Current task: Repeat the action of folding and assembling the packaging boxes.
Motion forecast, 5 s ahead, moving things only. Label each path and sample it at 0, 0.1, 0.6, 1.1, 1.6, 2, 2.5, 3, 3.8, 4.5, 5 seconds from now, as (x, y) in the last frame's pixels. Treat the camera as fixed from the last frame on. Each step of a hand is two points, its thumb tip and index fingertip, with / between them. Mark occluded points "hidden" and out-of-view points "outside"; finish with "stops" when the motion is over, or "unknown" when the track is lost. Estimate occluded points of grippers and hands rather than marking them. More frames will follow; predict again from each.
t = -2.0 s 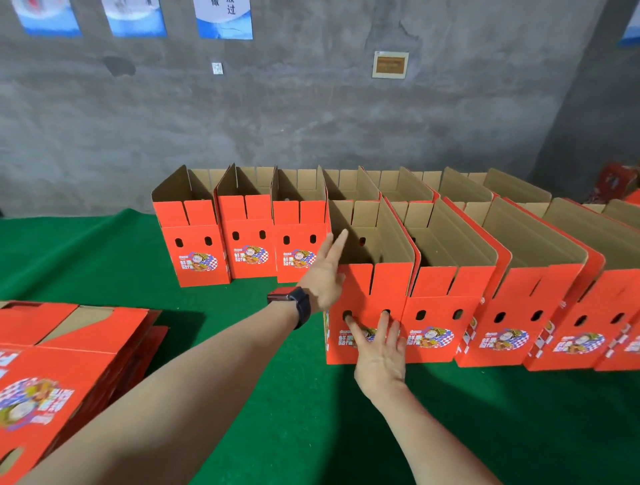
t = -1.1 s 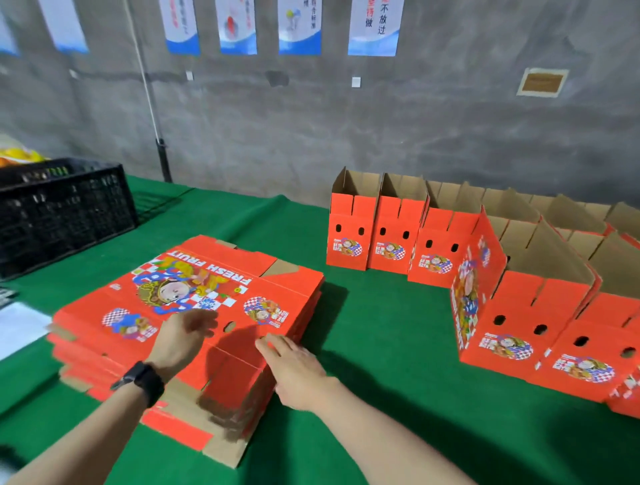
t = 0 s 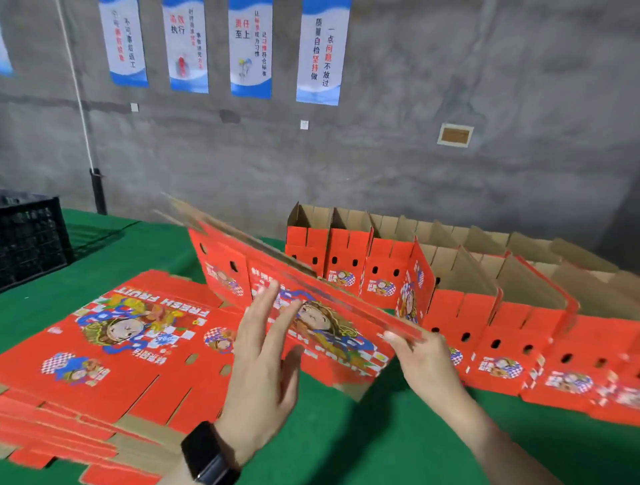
red cardboard fruit box: (298, 305) (321, 296) (353, 290) (359, 274) (344, 287) (370, 279) (362, 351) (370, 355) (379, 359) (389, 379) (393, 367)
left hand: (296, 344)/(300, 299) (334, 346)/(328, 297) (445, 336)/(421, 304) (324, 293)/(342, 265) (281, 373)/(288, 364) (332, 313)/(305, 290) (306, 227)/(293, 250) (317, 262)/(309, 287) (339, 296)/(340, 308) (330, 279)/(360, 307) (342, 333)/(335, 302)
right hand: (384, 334)/(372, 330) (414, 327)/(428, 358) (413, 371)/(391, 359) (417, 348)/(399, 365) (440, 312)/(440, 289) (460, 300)/(455, 283) (485, 325)/(487, 312) (444, 319)/(455, 307) (485, 291)/(495, 309) (539, 322)/(534, 370) (512, 356)/(531, 326)

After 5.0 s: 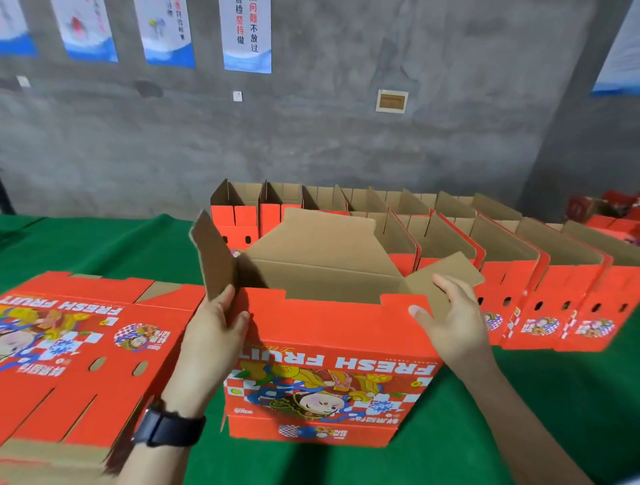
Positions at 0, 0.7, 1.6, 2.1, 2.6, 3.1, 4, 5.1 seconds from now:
red cardboard fruit box: (328, 335) (319, 366) (318, 368) (318, 366) (327, 373) (325, 379) (322, 382) (317, 358)
left hand: (243, 312)/(236, 281) (264, 337)/(271, 287) (263, 326)/(271, 295) (254, 325)/(271, 289) (264, 274)/(277, 281) (281, 286)/(262, 291) (283, 328)/(262, 302) (238, 275)/(238, 304)
right hand: (413, 309)/(431, 278) (409, 330)/(397, 277) (383, 340)/(370, 333) (390, 317)/(378, 287) (405, 271)/(397, 274) (377, 297)/(382, 296) (358, 338)/(376, 308) (414, 290)/(388, 319)

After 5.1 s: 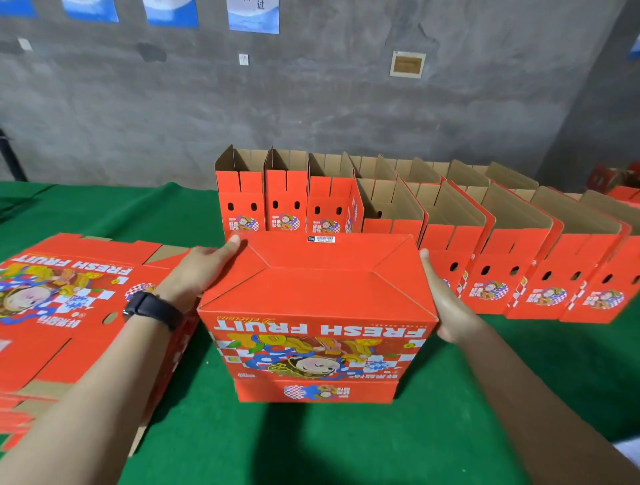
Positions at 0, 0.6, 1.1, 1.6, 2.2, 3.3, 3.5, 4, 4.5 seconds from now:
red cardboard fruit box: (318, 315) (282, 309) (303, 291) (301, 319) (299, 310) (330, 230) (329, 228) (321, 232) (321, 232)
left hand: (240, 233)/(242, 263) (181, 258)/(197, 255) (195, 300)/(213, 279) (246, 276)/(269, 283) (255, 285)/(257, 270) (301, 245)/(312, 213) (302, 245)/(309, 214) (242, 283)/(247, 257) (73, 335)/(90, 313)
right hand: (418, 251)/(390, 281) (389, 287)/(371, 279) (371, 315)/(400, 246) (310, 395)/(310, 338) (316, 396)/(305, 349) (342, 298)/(328, 252) (337, 298)/(329, 250) (318, 299)/(319, 272) (169, 364)/(131, 322)

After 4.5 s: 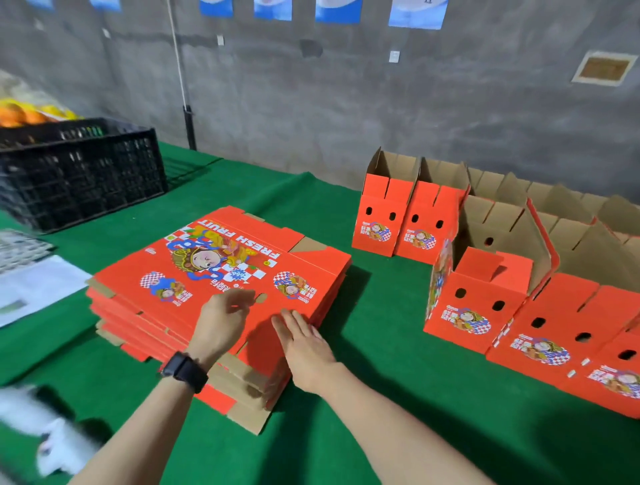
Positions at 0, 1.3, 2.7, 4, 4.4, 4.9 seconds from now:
red cardboard fruit box: (220, 280) (301, 290) (465, 298) hidden (479, 358) (460, 359)
left hand: (240, 310)/(255, 294) (254, 290)/(252, 278) (367, 238)/(361, 273) unknown
right hand: (300, 360)/(279, 309) (397, 305)/(370, 306) outside unknown

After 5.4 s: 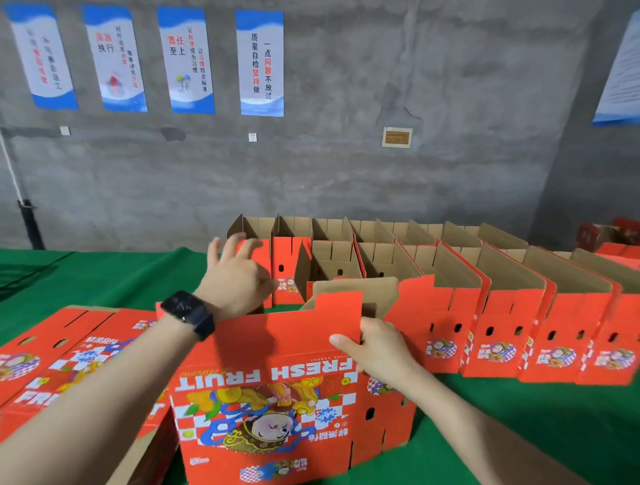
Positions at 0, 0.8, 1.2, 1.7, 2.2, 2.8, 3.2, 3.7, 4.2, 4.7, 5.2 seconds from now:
red cardboard fruit box: (295, 388) (340, 379) (341, 390) (338, 396) (330, 399) (329, 406) (329, 406) (332, 422) stops
left hand: (278, 281)/(264, 289) (220, 288)/(218, 285) (229, 310)/(231, 280) (252, 371)/(265, 317) (265, 351)/(271, 315) (280, 342)/(293, 320) (284, 350)/(295, 316) (288, 331)/(273, 329) (320, 349)/(302, 328) (318, 367)/(308, 323) (315, 373)/(303, 327)
right hand: (329, 333)/(340, 337) (417, 330)/(422, 347) (406, 347)/(416, 363) (402, 356)/(419, 326) (389, 357)/(394, 315) (391, 368)/(388, 320) (394, 372)/(370, 356) (400, 313)/(377, 323) (365, 361)/(365, 322) (369, 370)/(357, 327) (364, 377)/(360, 323)

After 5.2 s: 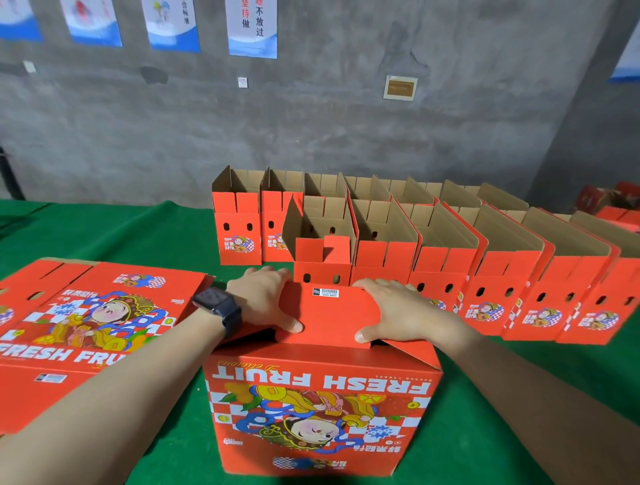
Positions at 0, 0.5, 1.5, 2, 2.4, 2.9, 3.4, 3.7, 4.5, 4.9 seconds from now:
red cardboard fruit box: (320, 376) (320, 377) hidden hidden (289, 384) (288, 350) (293, 352) (272, 336) (242, 290) (263, 269)
right hand: (351, 334)/(350, 280) (364, 304)/(351, 277) unknown

